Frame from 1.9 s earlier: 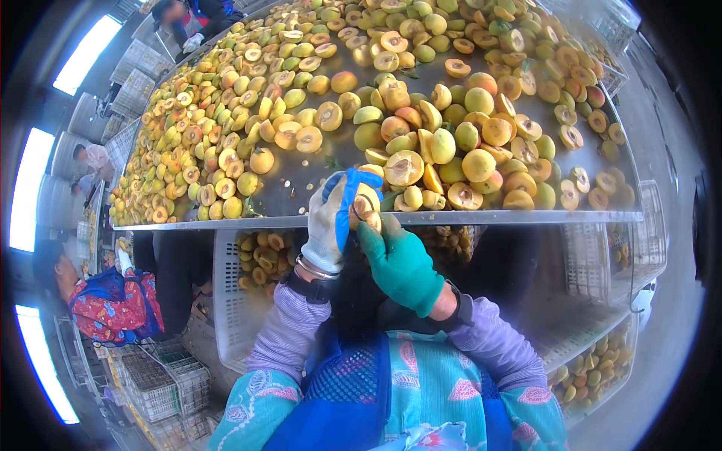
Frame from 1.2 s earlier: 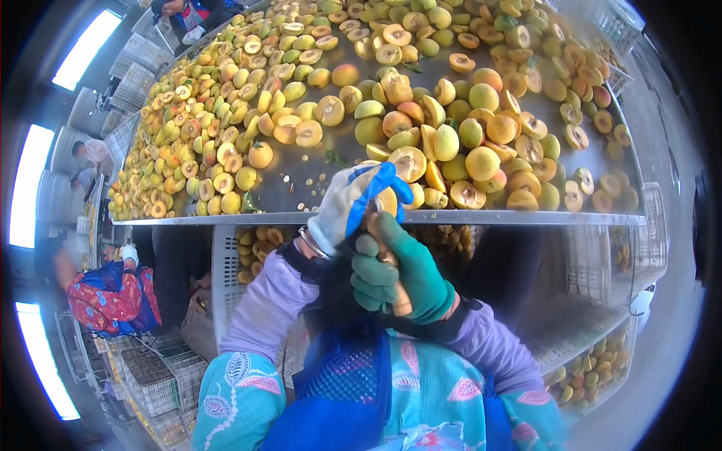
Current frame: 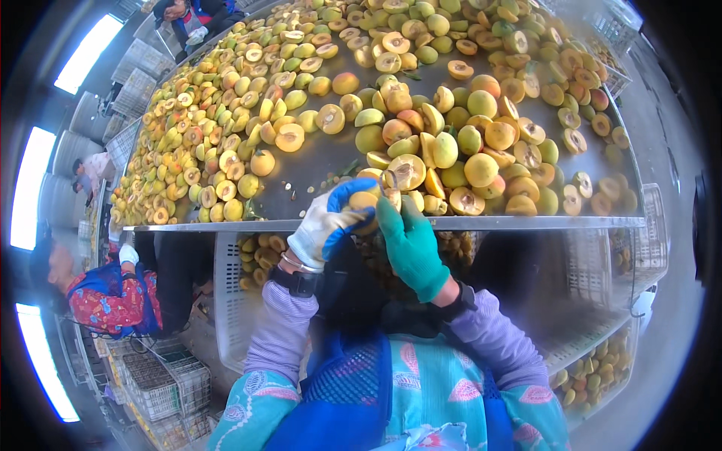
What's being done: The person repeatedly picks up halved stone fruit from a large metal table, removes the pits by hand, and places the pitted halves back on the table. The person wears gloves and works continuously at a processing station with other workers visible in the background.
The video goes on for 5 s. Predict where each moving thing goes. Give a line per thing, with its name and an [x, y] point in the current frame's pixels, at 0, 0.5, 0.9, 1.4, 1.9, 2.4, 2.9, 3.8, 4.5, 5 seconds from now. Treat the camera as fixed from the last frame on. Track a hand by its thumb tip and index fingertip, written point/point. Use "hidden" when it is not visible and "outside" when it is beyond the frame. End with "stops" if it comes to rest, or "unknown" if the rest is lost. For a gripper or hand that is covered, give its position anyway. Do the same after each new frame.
wooden-handled pitting knife: [393, 201] [390, 235] [391, 236] [394, 232] [395, 232] [400, 227] [402, 227] [404, 266] [402, 266] [409, 296]
yellow peach half: [364, 203] [375, 222] [384, 217] [388, 211] [394, 207] [390, 207] [398, 206] [405, 190] [392, 213] hidden
left hand: [368, 208]/[371, 190] [380, 213]/[386, 201] [396, 220]/[397, 199] [397, 204]/[404, 183] [399, 188]/[401, 187] [396, 211]/[397, 190] [400, 197]/[405, 184] [413, 194]/[420, 180] [386, 168]/[424, 196] [320, 202]/[302, 194]
right hand: [379, 204]/[381, 212] [377, 243]/[387, 242] [379, 245]/[386, 243] [380, 240]/[387, 239] [378, 235]/[377, 240] [386, 232]/[397, 231] [387, 231]/[386, 233] [402, 212]/[381, 244] [404, 226]/[394, 266] [394, 261]/[393, 287]

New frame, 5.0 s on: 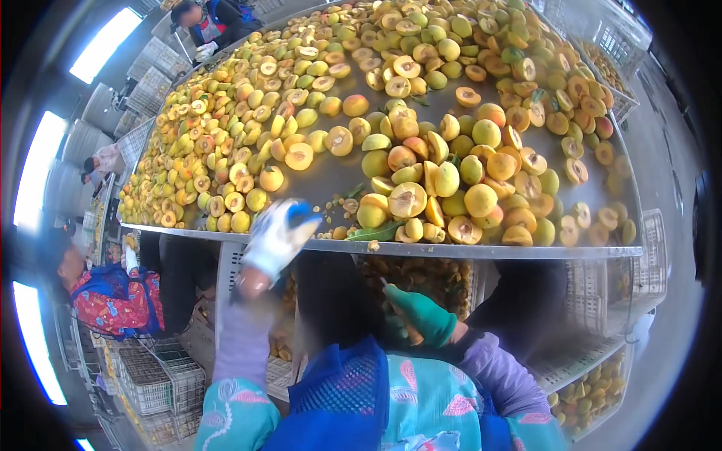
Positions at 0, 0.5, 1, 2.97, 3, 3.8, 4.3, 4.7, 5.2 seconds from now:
wooden-handled pitting knife: [403, 316] [390, 243] [385, 245] [409, 259] [408, 261] [386, 246] [391, 255] [393, 286] [395, 293]
large yellow peach half: [407, 200] [354, 191] [375, 230] hidden hidden hidden hidden hidden hidden
yellow peach half: [371, 214] [371, 214] hidden [379, 207] [379, 209] [377, 229] [393, 232] [400, 241] [405, 242]
green leaf: [375, 232] [375, 232] hidden hidden hidden [364, 255] [365, 281] stops
left hand: [322, 223]/[306, 214] [357, 194]/[360, 176] [386, 225]/[384, 210] [375, 227]/[365, 193] [374, 226]/[365, 191] [385, 232]/[386, 213] [398, 220]/[400, 222] [411, 227]/[410, 233] [422, 225]/[419, 234]
right hand: [390, 282]/[388, 307] [378, 249]/[388, 250] [371, 252]/[374, 256] [404, 229]/[394, 246] [404, 232]/[394, 249] [375, 252]/[383, 259] [382, 255]/[373, 270] [393, 254]/[379, 278] [402, 246]/[385, 279]

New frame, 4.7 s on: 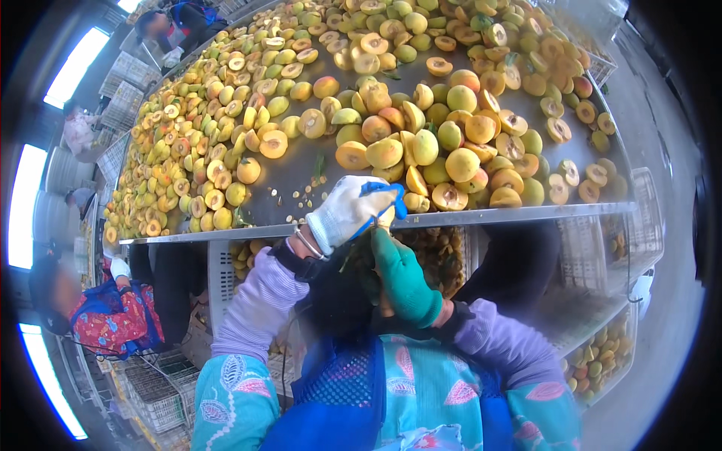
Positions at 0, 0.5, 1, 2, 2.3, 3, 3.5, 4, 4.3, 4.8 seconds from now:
wooden-handled pitting knife: [381, 262] [385, 268] [394, 296] [376, 232] [383, 235] [388, 263] [394, 296] [409, 220] [383, 226] [380, 228]
orange-yellow peach half: [352, 156] [352, 156] [352, 156] [364, 209] [382, 206] [389, 214] hidden hidden hidden hidden
yellow peach half: [384, 153] [384, 153] [384, 153] [384, 153] [384, 153] [384, 153] [384, 153] [379, 198] [359, 204] [371, 210]
green leaf: [345, 258] [350, 260] [293, 298] hidden hidden hidden hidden hidden hidden hidden
left hand: [394, 199]/[394, 206] [405, 195]/[404, 206] [279, 209]/[270, 196] [376, 203]/[378, 192] [383, 196]/[388, 192] [391, 179]/[409, 205] [283, 210]/[267, 204] [381, 187]/[388, 172] [362, 205]/[365, 188] [377, 208]/[371, 181]
right hand: [377, 227]/[366, 255] [386, 219]/[372, 254] [377, 263]/[376, 287] [364, 237]/[373, 241] [367, 237]/[368, 247] [387, 221]/[378, 258] [380, 259]/[380, 288] [410, 186]/[393, 209] [377, 227]/[387, 226] [371, 237]/[368, 242]

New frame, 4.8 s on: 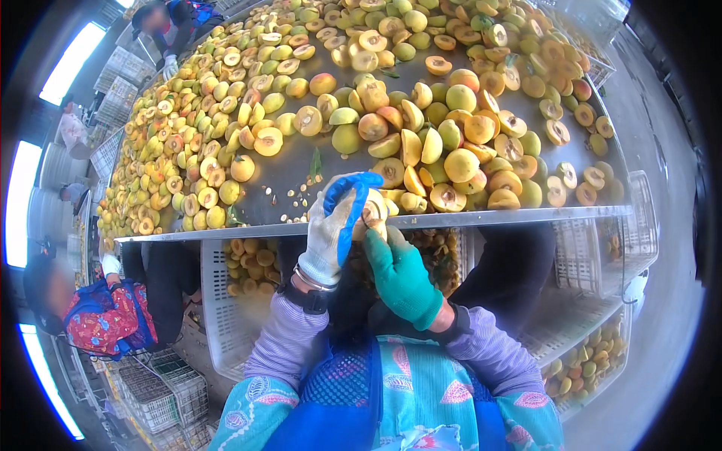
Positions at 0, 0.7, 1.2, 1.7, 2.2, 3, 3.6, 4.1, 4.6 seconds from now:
wooden-handled pitting knife: [378, 229] [380, 237] [386, 235] [388, 257] [387, 263] [376, 281] [392, 216] [374, 231] [376, 230]
yellow peach half: [370, 211] [381, 212] [388, 207] [389, 206] [394, 212] [265, 250] hidden hidden hidden
yellow peach half: [388, 173] [388, 173] [388, 173] [388, 173] [388, 173] [388, 173] [356, 181] [369, 210] [373, 206]
left hand: [376, 208]/[370, 181] [381, 189]/[390, 201] [391, 180]/[398, 195] [398, 186]/[402, 196] [402, 186]/[411, 193] [268, 229]/[265, 229] [369, 175]/[361, 163] [374, 193]/[380, 191] [364, 181]/[377, 191]
right hand: [369, 238]/[366, 242] [371, 236]/[362, 257] [376, 230]/[367, 253] [390, 213]/[377, 251] [387, 215]/[372, 252] [366, 243]/[368, 280] [385, 222]/[386, 230] [363, 237]/[371, 241] [361, 232]/[358, 239]

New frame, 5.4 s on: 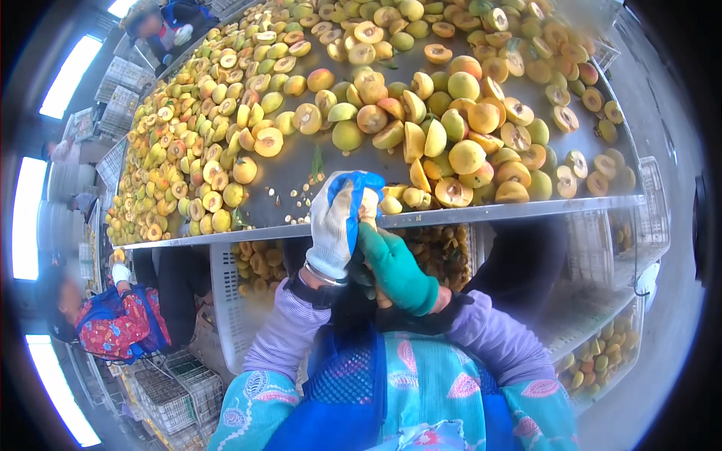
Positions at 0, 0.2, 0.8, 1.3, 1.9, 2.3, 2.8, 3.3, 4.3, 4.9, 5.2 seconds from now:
wooden-handled pitting knife: [376, 262] [382, 261] [384, 251] [393, 272] [375, 220] [369, 230] [376, 246] [383, 264] [327, 275] [362, 218] [345, 225]
green-skinned peach half: [347, 135] [347, 135] [347, 135] [347, 135] [353, 203] [359, 215] [368, 211] [381, 206] [298, 222] hidden hidden
yellow peach half: [269, 141] [269, 141] [269, 141] [269, 141] [269, 141] [269, 141] [269, 141] [269, 141] [269, 141] [289, 168] [323, 212]
left hand: [371, 194]/[376, 185] [370, 180]/[383, 186] [358, 167]/[386, 180] [349, 153]/[330, 134] [344, 185]/[361, 172] [374, 211]/[373, 192] [365, 184]/[377, 190] [386, 177]/[396, 187] [276, 204]/[304, 197] [299, 171]/[295, 155] [326, 199]/[338, 193]
right hand: [362, 222]/[354, 256] [368, 218]/[360, 252] [377, 208]/[376, 251] [380, 237]/[380, 267] [365, 229]/[378, 231] [357, 241]/[373, 239] [360, 237]/[357, 260] [379, 210]/[366, 242] [326, 239]/[327, 279] [350, 223]/[356, 234] [333, 235]/[348, 234]

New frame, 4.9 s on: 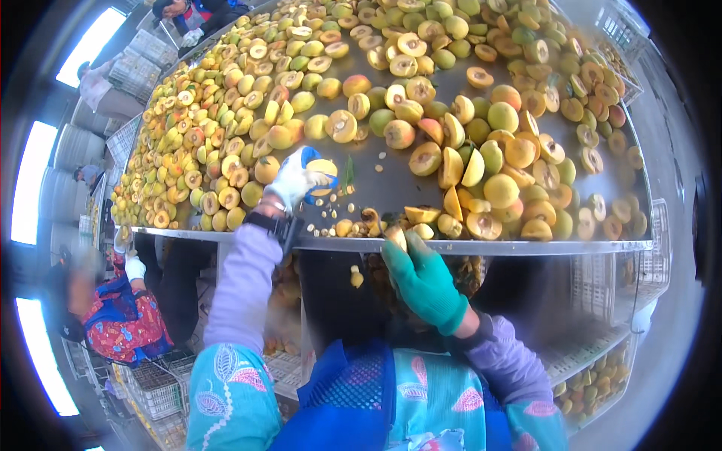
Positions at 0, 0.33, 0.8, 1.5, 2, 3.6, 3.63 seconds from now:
wooden-handled pitting knife: [396, 240] [377, 245] [387, 253] [418, 287] [419, 314] [404, 245] [404, 245]
yellow peach half: [320, 176] [362, 232] [386, 234] [417, 229] hidden hidden hidden
yellow peach half: hidden [299, 182] [299, 182] [299, 182] [299, 182] [419, 254] [419, 255]
left hand: [328, 178]/[324, 161] [363, 218]/[373, 211] [374, 208]/[388, 203] [416, 203]/[440, 223] [273, 171]/[269, 176] [415, 221]/[415, 213] [416, 221]/[416, 213]
right hand: [385, 245]/[386, 255] [365, 254]/[377, 254] [374, 259]/[381, 263] [420, 245]/[414, 283] [414, 281]/[406, 307] [393, 254]/[395, 247] [393, 254]/[395, 247]

